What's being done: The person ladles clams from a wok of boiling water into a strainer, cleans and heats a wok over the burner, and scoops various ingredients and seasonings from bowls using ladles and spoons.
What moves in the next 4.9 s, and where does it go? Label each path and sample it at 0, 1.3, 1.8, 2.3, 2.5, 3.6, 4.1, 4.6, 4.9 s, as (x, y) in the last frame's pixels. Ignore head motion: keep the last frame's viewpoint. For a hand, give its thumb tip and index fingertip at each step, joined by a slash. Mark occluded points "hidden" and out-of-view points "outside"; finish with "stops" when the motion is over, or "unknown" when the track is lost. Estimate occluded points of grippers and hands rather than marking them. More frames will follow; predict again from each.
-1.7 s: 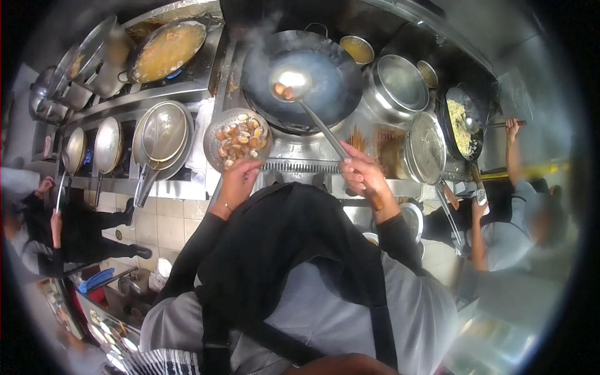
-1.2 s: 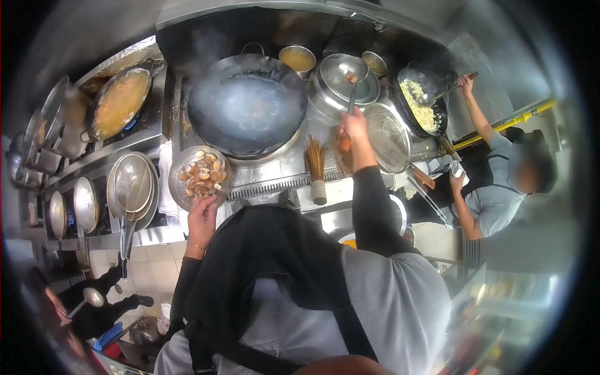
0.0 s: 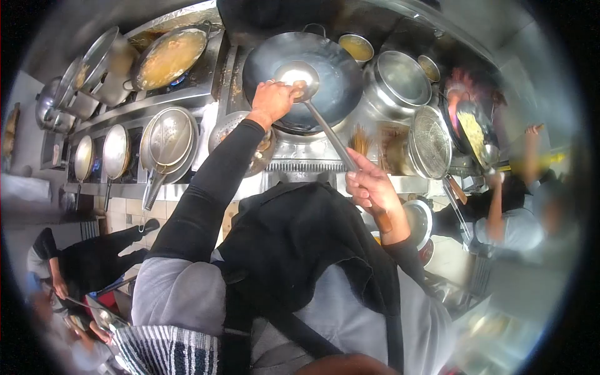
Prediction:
long-handled steel ladle: (317, 114) (313, 132) (313, 135) (312, 135) (312, 134) (327, 130) (369, 117) (403, 99) (408, 111)
left hand: (292, 96)/(291, 91) (292, 103)/(296, 96) (290, 110)/(289, 107) (290, 108)/(288, 107) (290, 109)/(289, 107) (280, 96)/(278, 93) (274, 74)/(272, 73) (294, 117)/(292, 110) (347, 146)/(349, 132)
right hand: (352, 175)/(345, 150) (339, 186)/(334, 160) (338, 189)/(336, 162) (339, 189)/(336, 160) (339, 188)/(336, 160) (344, 182)/(345, 157) (369, 168)/(383, 142) (395, 112)/(399, 107) (419, 140)/(416, 128)

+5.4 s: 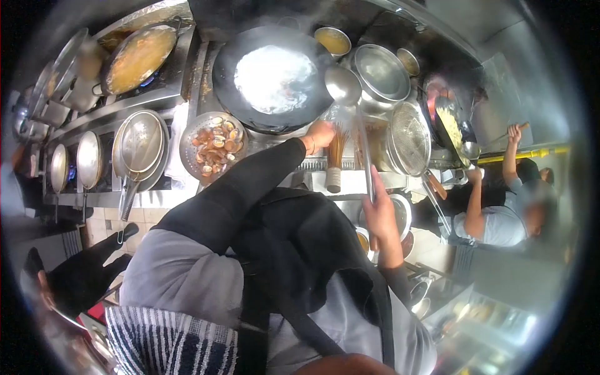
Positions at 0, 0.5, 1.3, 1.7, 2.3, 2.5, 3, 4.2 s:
long-handled steel ladle: (361, 129) (354, 100) (353, 145) (353, 145) (353, 145) (353, 145) (368, 138) (295, 116)
left hand: (337, 130)/(338, 132) (284, 147)/(286, 139) (239, 167)/(241, 161) (235, 174)/(236, 167) (232, 173)/(233, 166) (233, 170)/(234, 163) (245, 165)/(247, 159) (227, 170)/(229, 164)
right hand: (367, 195)/(377, 165) (344, 156)/(356, 134) (322, 206)/(323, 205) (314, 198)/(313, 198) (321, 197)/(316, 198) (323, 212)/(328, 210) (350, 197)/(357, 198) (313, 176)/(314, 149)

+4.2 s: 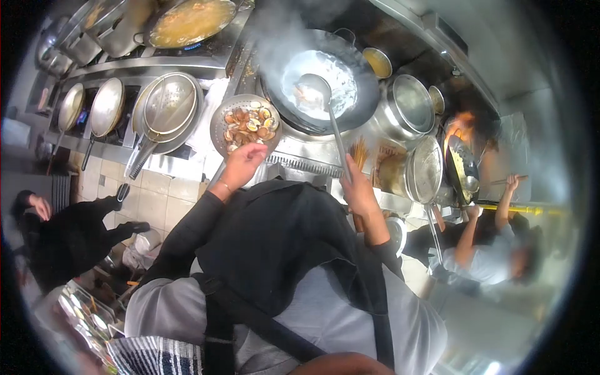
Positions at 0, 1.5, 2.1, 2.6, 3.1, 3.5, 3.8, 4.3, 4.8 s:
long-handled steel ladle: (333, 122) (326, 130) (322, 129) (319, 126) (320, 126) (326, 128) (362, 118) (342, 100) (327, 115)
brown clam: hidden (305, 107) (304, 107) (299, 102) (302, 100) (304, 99) (332, 99) hidden hidden
brown clam: hidden (296, 99) (299, 102) (294, 97) (287, 86) (276, 101) hidden hidden hidden
left hand: (264, 154)/(266, 149) (276, 134)/(277, 128) (286, 98)/(288, 95) (276, 108)/(278, 95) (292, 101)/(288, 96) (276, 103)/(270, 102) (250, 119)/(250, 115) (271, 148)/(267, 147) (264, 151)/(262, 147)
right hand: (345, 181)/(350, 156) (343, 197)/(348, 166) (344, 197)/(348, 166) (341, 189)/(343, 162) (341, 191)/(343, 163) (345, 187)/(347, 162) (361, 174)/(371, 149) (345, 135)/(352, 119) (350, 148)/(344, 135)

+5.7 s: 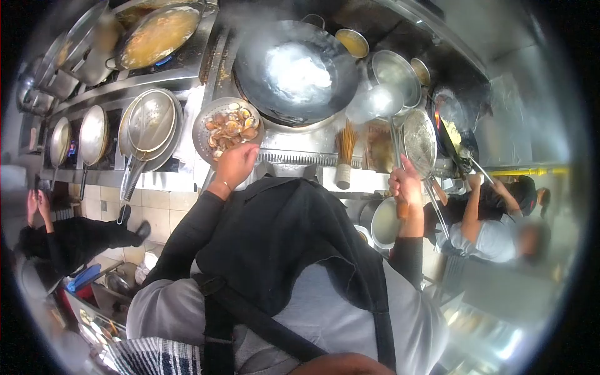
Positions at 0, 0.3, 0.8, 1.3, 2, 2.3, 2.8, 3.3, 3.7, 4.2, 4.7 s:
long-handled steel ladle: (393, 134) (400, 111) (331, 81) (316, 98) (389, 141) (374, 102) (321, 92) (315, 111) (315, 111) (305, 114) (387, 95)
brown clam: hidden hidden hidden hidden hidden hidden hidden hidden (280, 92) (267, 93) (371, 62)
left hand: (256, 150)/(256, 148) (252, 151)/(251, 149) (246, 152)/(245, 148) (245, 153)/(244, 150) (258, 152)/(257, 150) (257, 153)/(257, 149) (241, 154)/(241, 151) (247, 151)/(246, 148) stops
right hand: (396, 169)/(400, 156) (390, 162)/(403, 139) (333, 116)/(342, 94) (350, 130)/(341, 122) (388, 188)/(395, 169) (374, 154)/(384, 129) (337, 139)/(338, 115) (337, 167)/(339, 139) (337, 171)/(338, 141) (332, 174)/(329, 148) (385, 127)/(387, 113)

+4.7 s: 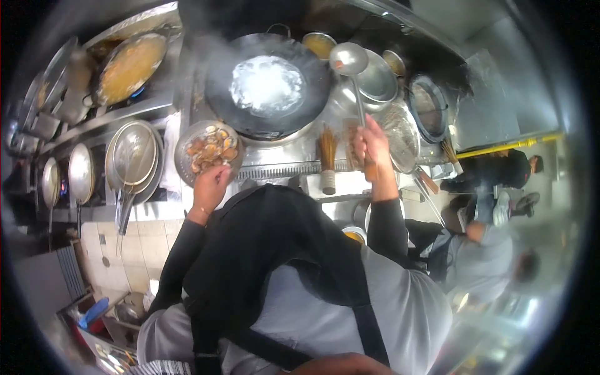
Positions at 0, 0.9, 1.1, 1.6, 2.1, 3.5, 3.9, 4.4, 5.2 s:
long-handled steel ladle: (358, 96) (355, 98) (321, 119) (298, 138) (294, 141) (297, 144) (297, 146) (304, 136) (299, 103)
brown clam: (338, 65) (335, 65) hidden hidden hidden hidden (256, 98) (256, 93) hidden
left hand: (228, 171)/(227, 169) (294, 94)/(299, 85) (295, 80)/(299, 73) (266, 105)/(272, 102) (260, 106)/(260, 102) (256, 101)/(255, 97) (258, 91)/(255, 92) (255, 91)/(256, 88) (267, 119)/(263, 85)
right hand: (360, 129)/(361, 114) (375, 141)/(370, 125) (345, 169)/(339, 147) (314, 189)/(310, 162) (310, 190)/(306, 164) (309, 191)/(305, 165) (310, 192)/(306, 165) (314, 185)/(310, 158) (323, 163)/(320, 136)

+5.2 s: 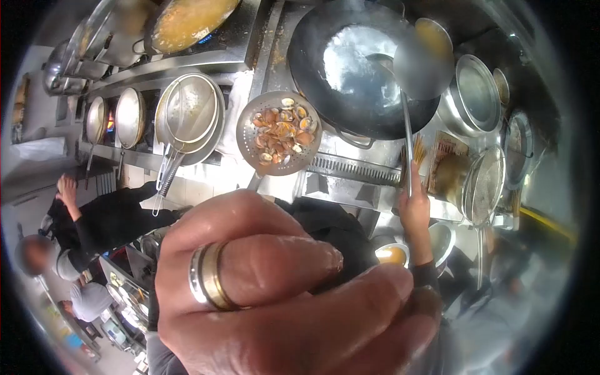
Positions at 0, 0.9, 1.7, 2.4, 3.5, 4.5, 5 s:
long-handled steel ladle: (406, 112) (394, 168) hidden hidden hidden hidden hidden
brown clam: hidden (283, 204) (178, 290) (136, 317) (125, 264) hidden hidden
left hand: (401, 287)/(439, 310) (278, 207)/(281, 196) (180, 304)/(179, 293) (207, 331)/(208, 327) (182, 315)/(184, 312) (166, 310)/(167, 307) (193, 280)/(192, 275)
right hand: (406, 191)/(416, 162) (290, 215)/(274, 197) (177, 291)/(176, 286) (136, 316)/(134, 314) (126, 264)/(124, 261) (157, 243)/(146, 239) (217, 256)/(201, 246)

